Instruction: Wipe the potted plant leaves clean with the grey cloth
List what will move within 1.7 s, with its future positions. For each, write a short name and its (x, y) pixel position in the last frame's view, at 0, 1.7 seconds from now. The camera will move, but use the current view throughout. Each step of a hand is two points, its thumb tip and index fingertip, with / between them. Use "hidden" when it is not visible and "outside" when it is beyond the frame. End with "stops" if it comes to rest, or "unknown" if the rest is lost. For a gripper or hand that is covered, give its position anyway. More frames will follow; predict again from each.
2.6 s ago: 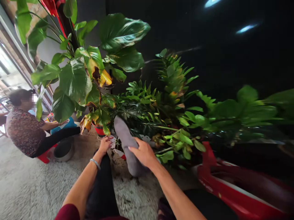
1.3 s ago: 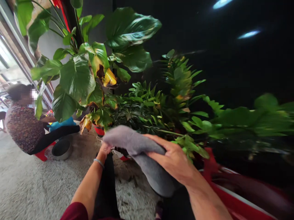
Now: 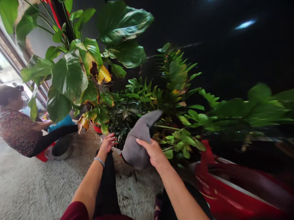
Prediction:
grey cloth: (139, 141) (182, 172)
left hand: (114, 139)/(114, 135) (134, 154)/(135, 150)
right hand: (137, 140)/(138, 139) (188, 170)/(189, 165)

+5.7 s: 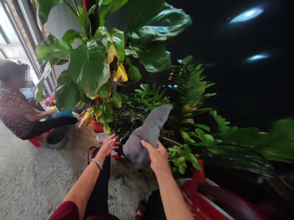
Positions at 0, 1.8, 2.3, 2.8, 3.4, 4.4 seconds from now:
grey cloth: (144, 138) (128, 160) (126, 160) (135, 166) (127, 169) (121, 159)
left hand: (116, 140)/(116, 135) (111, 133)/(112, 133) unknown
right hand: (142, 141)/(144, 139) (129, 156)/(124, 148) (128, 157)/(124, 150) (138, 153)/(139, 155) (129, 169)/(129, 164) (123, 156)/(121, 147)

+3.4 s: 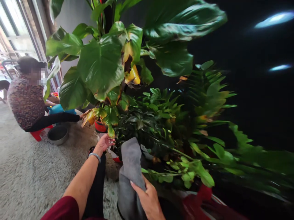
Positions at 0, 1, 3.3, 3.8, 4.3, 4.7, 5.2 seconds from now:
grey cloth: (130, 177) (124, 165) (138, 156) (154, 169) (142, 176) (133, 181) (134, 183)
left hand: (109, 134)/(110, 136) (98, 130)/(106, 133) unknown
right hand: (133, 178)/(133, 172) (126, 162)/(124, 153) (137, 153)/(139, 144) (151, 169)/(152, 160) unknown

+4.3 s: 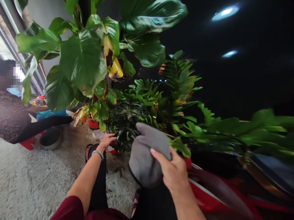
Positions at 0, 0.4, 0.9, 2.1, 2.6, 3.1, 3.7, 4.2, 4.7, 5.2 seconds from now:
grey cloth: (135, 162) (128, 169) (129, 171) (133, 148) (122, 150) (128, 153) (136, 158) (139, 188) (137, 190) (156, 149)
left hand: (117, 139)/(117, 138) (116, 138)/(116, 138) (116, 139)/(116, 139) (99, 135)/(98, 134) (102, 136)/(97, 128) unknown

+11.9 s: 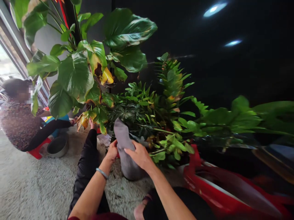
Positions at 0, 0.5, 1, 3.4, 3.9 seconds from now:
grey cloth: (126, 150) (127, 150) (135, 159) (117, 131) (133, 130)
left hand: (124, 147)/(125, 141) (124, 152)/(123, 144) (123, 167)/(123, 163) unknown
right hand: (126, 148)/(125, 142) (129, 151)/(127, 142) (136, 162)/(138, 153) (116, 130)/(117, 124) (131, 129)/(135, 122)

